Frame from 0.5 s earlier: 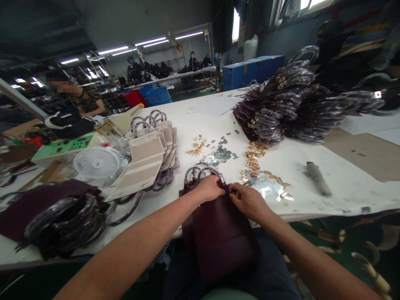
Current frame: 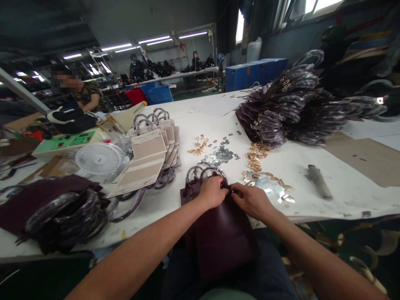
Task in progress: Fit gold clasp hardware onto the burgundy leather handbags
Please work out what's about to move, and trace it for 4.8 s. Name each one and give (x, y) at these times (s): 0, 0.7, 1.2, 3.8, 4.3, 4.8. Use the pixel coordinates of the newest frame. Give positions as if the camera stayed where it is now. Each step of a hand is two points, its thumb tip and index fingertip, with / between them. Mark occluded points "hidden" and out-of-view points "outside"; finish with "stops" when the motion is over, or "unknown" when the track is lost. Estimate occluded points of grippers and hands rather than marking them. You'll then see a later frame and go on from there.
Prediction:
burgundy handbag panel with beige backing: (224, 233) (218, 232) (155, 250) (135, 165) (143, 155) (125, 161)
burgundy handbag panel with handles: (188, 196) (188, 196) (188, 196) (188, 196) (188, 196) (183, 230)
right hand: (234, 194)/(231, 191) (231, 199)/(227, 192) (166, 238)/(171, 195) unknown

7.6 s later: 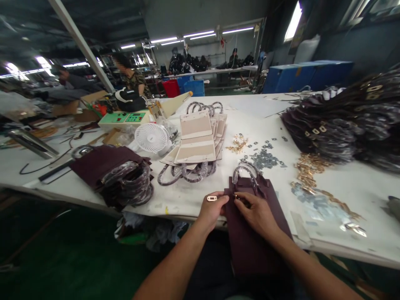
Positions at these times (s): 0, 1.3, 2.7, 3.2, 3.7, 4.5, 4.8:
burgundy handbag panel with handles: (255, 229) (254, 228) (262, 223) (244, 210) (248, 215) (259, 229) (260, 229)
small gold strap fitting: (236, 197) (232, 198) (247, 183) hidden hidden hidden hidden
small gold strap fitting: hidden hidden (318, 180) (260, 196) (265, 193) (274, 190) (272, 192)
left hand: (231, 197)/(230, 196) (231, 197)/(233, 195) (250, 191)/(251, 183) (254, 191)/(257, 190) (284, 200)/(277, 192) (265, 200)/(255, 190) (264, 197)/(260, 191)
right hand: (237, 200)/(234, 195) (234, 199)/(233, 199) (320, 183)/(315, 181) (260, 202)/(257, 196) (259, 203)/(258, 200) (276, 192)/(272, 187) (275, 194)/(270, 189)

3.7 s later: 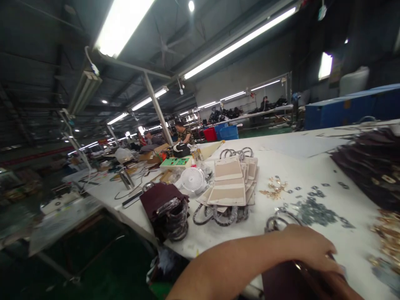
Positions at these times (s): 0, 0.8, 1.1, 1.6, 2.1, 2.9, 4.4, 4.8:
burgundy handbag panel with handles: (291, 282) outside outside outside outside outside (298, 272) (298, 272)
small gold strap fitting: (308, 253) (321, 251) (317, 253) (315, 256) (318, 257) (319, 263) (306, 249) (306, 249)
left hand: (338, 268)/(329, 256) (311, 263)/(297, 246) (308, 258)/(303, 249) (313, 260)/(309, 253) (313, 260)/(310, 255) (308, 260)/(307, 256) (281, 261)/(285, 264) unknown
right hand: (302, 264)/(300, 260) (325, 254)/(320, 246) (323, 256)/(316, 248) (326, 264)/(317, 255) (331, 268)/(322, 262) (323, 265)/(316, 262) (276, 191)/(276, 190) (276, 193)/(277, 197)

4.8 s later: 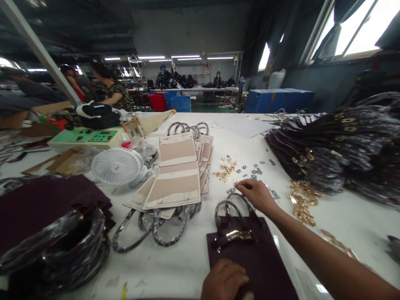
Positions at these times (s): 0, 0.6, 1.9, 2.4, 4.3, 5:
burgundy handbag panel with handles: (250, 260) (250, 260) (250, 260) (250, 260) (259, 294) outside
small gold strap fitting: (219, 248) (219, 248) (219, 248) (219, 248) (236, 251) (243, 259)
small gold strap fitting: (256, 241) (256, 241) (256, 241) (256, 241) hidden (267, 245)
gold twist-lock clasp: (236, 185) outside outside outside hidden hidden
right hand: (238, 186)/(237, 190) outside outside outside (260, 258)/(255, 256) (285, 263)/(275, 257)

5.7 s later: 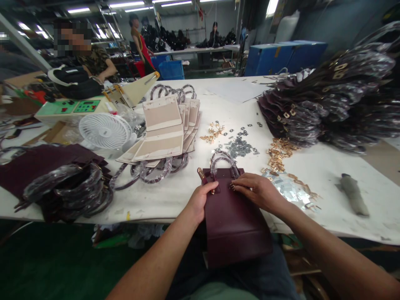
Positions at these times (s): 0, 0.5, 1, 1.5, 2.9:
right hand: (235, 187)/(229, 185) (232, 188)/(226, 186) (233, 189)/(226, 187) (233, 189)/(228, 188) (231, 193)/(230, 193)

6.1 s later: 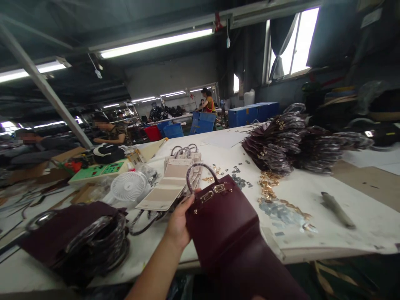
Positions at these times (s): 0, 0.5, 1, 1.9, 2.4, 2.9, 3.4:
burgundy handbag panel with beige backing: (228, 233) (233, 227) (233, 219) (245, 251) stops
gold twist-lock clasp: hidden hidden (208, 179) (219, 212) (226, 226) (226, 230) (227, 234)
left hand: (197, 197)/(199, 190) (218, 213)/(215, 202) (217, 217)/(211, 207) (219, 212)/(220, 210) (222, 221)/(222, 212) unknown

